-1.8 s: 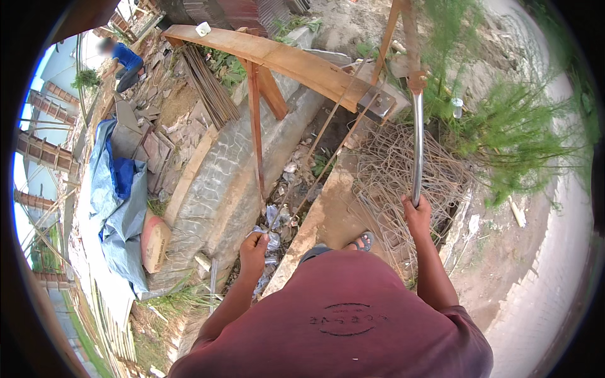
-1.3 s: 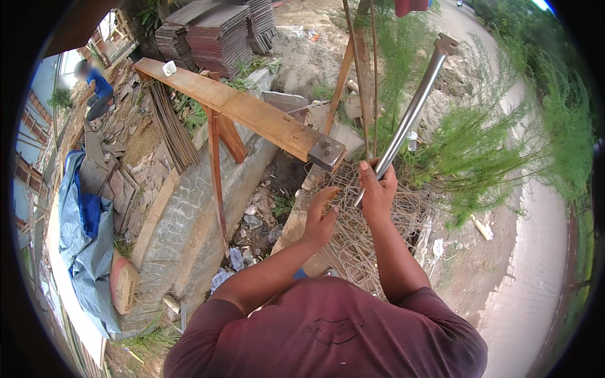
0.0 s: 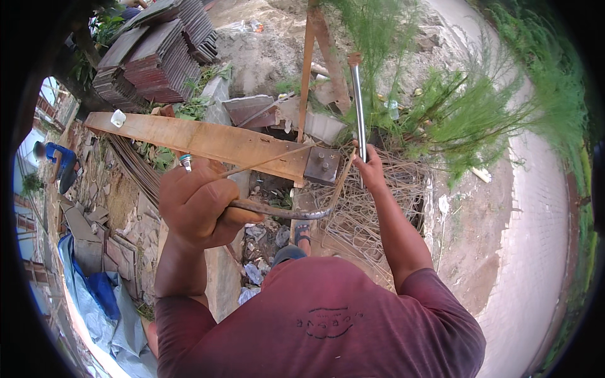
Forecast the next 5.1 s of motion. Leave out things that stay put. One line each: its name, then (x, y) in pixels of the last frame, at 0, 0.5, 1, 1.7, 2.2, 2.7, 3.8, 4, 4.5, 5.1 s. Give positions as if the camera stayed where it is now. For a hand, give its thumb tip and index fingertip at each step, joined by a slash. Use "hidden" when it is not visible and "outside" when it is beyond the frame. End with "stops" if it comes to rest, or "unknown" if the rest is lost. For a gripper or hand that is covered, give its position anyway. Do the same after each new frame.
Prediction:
steel rebar bending wrench: (359, 109) (383, 96) (359, 138) (371, 94) (360, 164) (373, 61) (368, 142) (370, 142) (357, 139) (396, 176)
bent rebar stirrup: (293, 215) (295, 242) (274, 264) (267, 249) (253, 258) (219, 110) (255, 140) (256, 141) (254, 139) (263, 151)
left hand: (272, 218)/(233, 189) (290, 257)/(247, 231) (265, 271)/(232, 255) (256, 266)/(231, 253) (237, 268)/(220, 263) (116, 157)/(133, 166) (211, 140)/(204, 143) (210, 141)/(203, 144) (197, 138)/(191, 143) (191, 137)/(178, 149)
right hand: (353, 156)/(358, 145) (372, 150)/(372, 137) (353, 185)/(353, 175) (369, 146)/(367, 132) (358, 209)/(357, 197) (374, 115)/(377, 106) (374, 186)/(382, 183) (373, 185)/(380, 183) (359, 174)/(366, 171) (430, 167)/(436, 166)

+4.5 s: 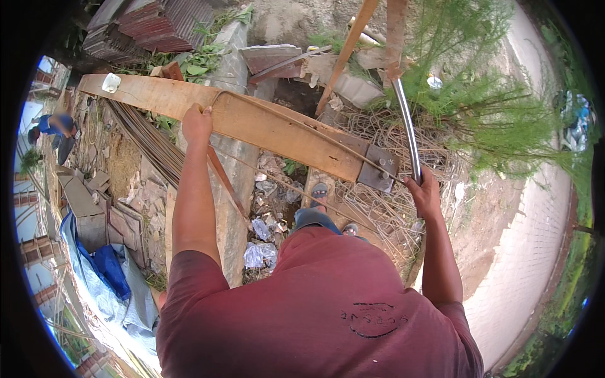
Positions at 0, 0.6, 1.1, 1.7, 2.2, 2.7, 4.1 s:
steel rebar bending wrench: (412, 137) (438, 179) (431, 145) (428, 142) (431, 146) (423, 203) (420, 197)
bent rebar stirrup: (288, 119) (290, 121) (294, 129) (296, 129) (299, 123) (300, 113) (302, 114)
left hand: (210, 108)/(201, 114) (201, 106)/(185, 119) (197, 106)/(183, 115) (199, 107)/(187, 119) (195, 105)/(182, 116) (204, 101)/(188, 113) (208, 99)/(187, 113)
right hand: (408, 179)/(415, 175) (473, 180)/(479, 182) (454, 116)/(453, 115) (449, 110)/(448, 109) (458, 127)/(455, 125) (455, 225)/(455, 227) (452, 223)/(452, 223)

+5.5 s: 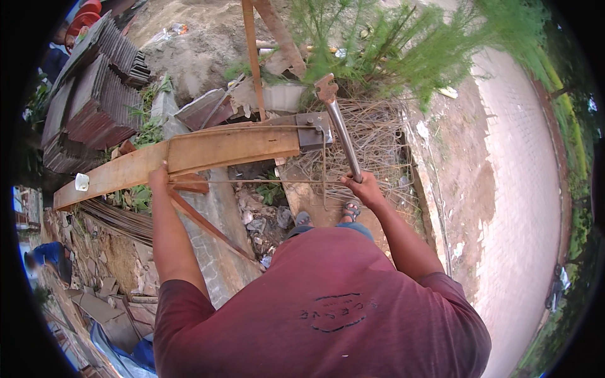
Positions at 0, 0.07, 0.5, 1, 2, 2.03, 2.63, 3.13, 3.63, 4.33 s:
steel rebar bending wrench: (343, 134) (338, 134) (365, 99) (380, 24) (336, 87) (332, 89) (383, 138) (373, 93) (346, 86) (359, 99)
bent rebar stirrup: (241, 129) (242, 129) (233, 129) (239, 82) (241, 133) (241, 134) (244, 136) (246, 143) (251, 149) (248, 152)
left hand: (165, 160)/(166, 170) (166, 161)/(166, 170) (150, 157)/(154, 148) (136, 122)/(141, 127) (173, 150)/(168, 153) (172, 150)/(167, 154) (166, 151)/(163, 155) (164, 154)/(160, 158) (160, 160)/(154, 164) (161, 157)/(157, 162)
right hand: (344, 181)/(348, 182) (343, 181)/(347, 183) (352, 153)/(357, 161) (363, 72)/(366, 86) (343, 129)/(348, 136) (342, 127)/(348, 135) (407, 146)/(417, 148) (382, 72)/(387, 67) (338, 65)/(343, 57) (364, 72)/(365, 69)

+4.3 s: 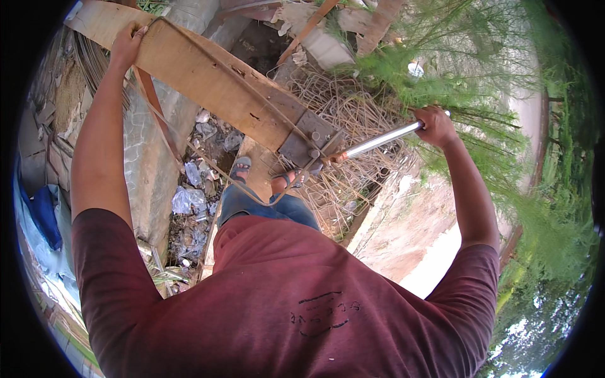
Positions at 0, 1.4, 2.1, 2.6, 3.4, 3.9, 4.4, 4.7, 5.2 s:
steel rebar bending wrench: (388, 137) (383, 192) (399, 187) (392, 177) (378, 161) (348, 223) (347, 212) (356, 195) (392, 173)
bent rebar stirrup: (238, 80) (244, 63) (291, 111) (288, 87) (279, 101) stops
left hand: (145, 26)/(139, 28) (162, 32)/(159, 26) (215, 125)/(211, 112) (205, 126)/(204, 131) (221, 141)/(220, 153) stops
right hand: (420, 122)/(424, 121) (363, 224)/(360, 234) (357, 210)/(351, 222) (359, 205)/(354, 215) (360, 200)/(361, 210) (365, 257)/(377, 261) (356, 246)/(368, 250) (378, 224)/(393, 228) (426, 178)/(434, 178)

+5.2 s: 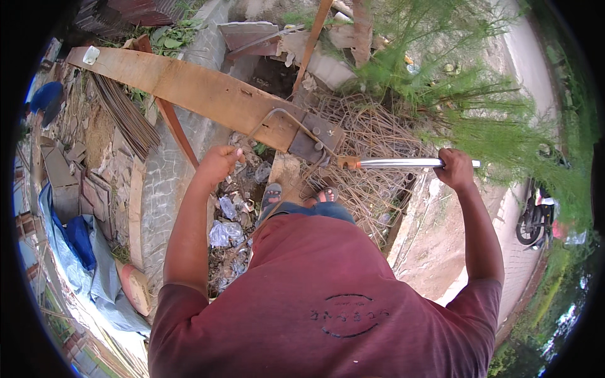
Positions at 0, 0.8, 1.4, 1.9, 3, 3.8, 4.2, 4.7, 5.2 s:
steel rebar bending wrench: (405, 163) (388, 125) (384, 129) (357, 196) (352, 202) (320, 308) (320, 309) (332, 310) (326, 291)
bent rebar stirrup: (287, 113) (282, 112) (280, 108) (292, 102) (304, 100) (269, 218) (351, 234) (353, 251) hidden
left hand: (241, 150)/(241, 162) (240, 151)/(241, 163) (237, 146)/(236, 158) (242, 138)/(241, 149) (249, 127)/(247, 139) (260, 229)/(257, 224) (338, 210)/(337, 201) (319, 245)/(322, 234) (213, 248)/(210, 246)
right hand: (438, 160)/(445, 159) (416, 110)/(418, 105) (427, 122)/(429, 120) (381, 237)/(389, 244) (357, 244)/(365, 249) (320, 320)/(321, 324) (311, 322)/(307, 328) (322, 322)/(319, 326) (329, 299)/(333, 299)

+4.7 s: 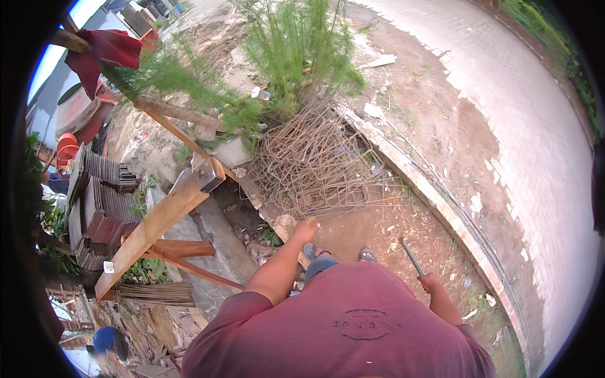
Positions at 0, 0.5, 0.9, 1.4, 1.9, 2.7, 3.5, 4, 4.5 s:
steel rebar bending wrench: (413, 261) (391, 255) (225, 192) (226, 192) (181, 210) (141, 230) stops
left hand: (316, 228)/(313, 221) (273, 312)/(273, 315) (289, 311)/(289, 313) (274, 312)/(274, 312) (238, 290)/(242, 291) (283, 299)/(286, 299) (194, 276)/(196, 278) (194, 279)/(195, 279) (197, 266)/(197, 265)
right hand: (418, 278)/(423, 284) (400, 258)/(406, 254) (265, 209)/(274, 211) (247, 211)/(254, 211) (200, 209)/(202, 200) (149, 239)/(142, 231) (149, 236)/(140, 231) (151, 235)/(142, 229) (152, 236)/(144, 227)

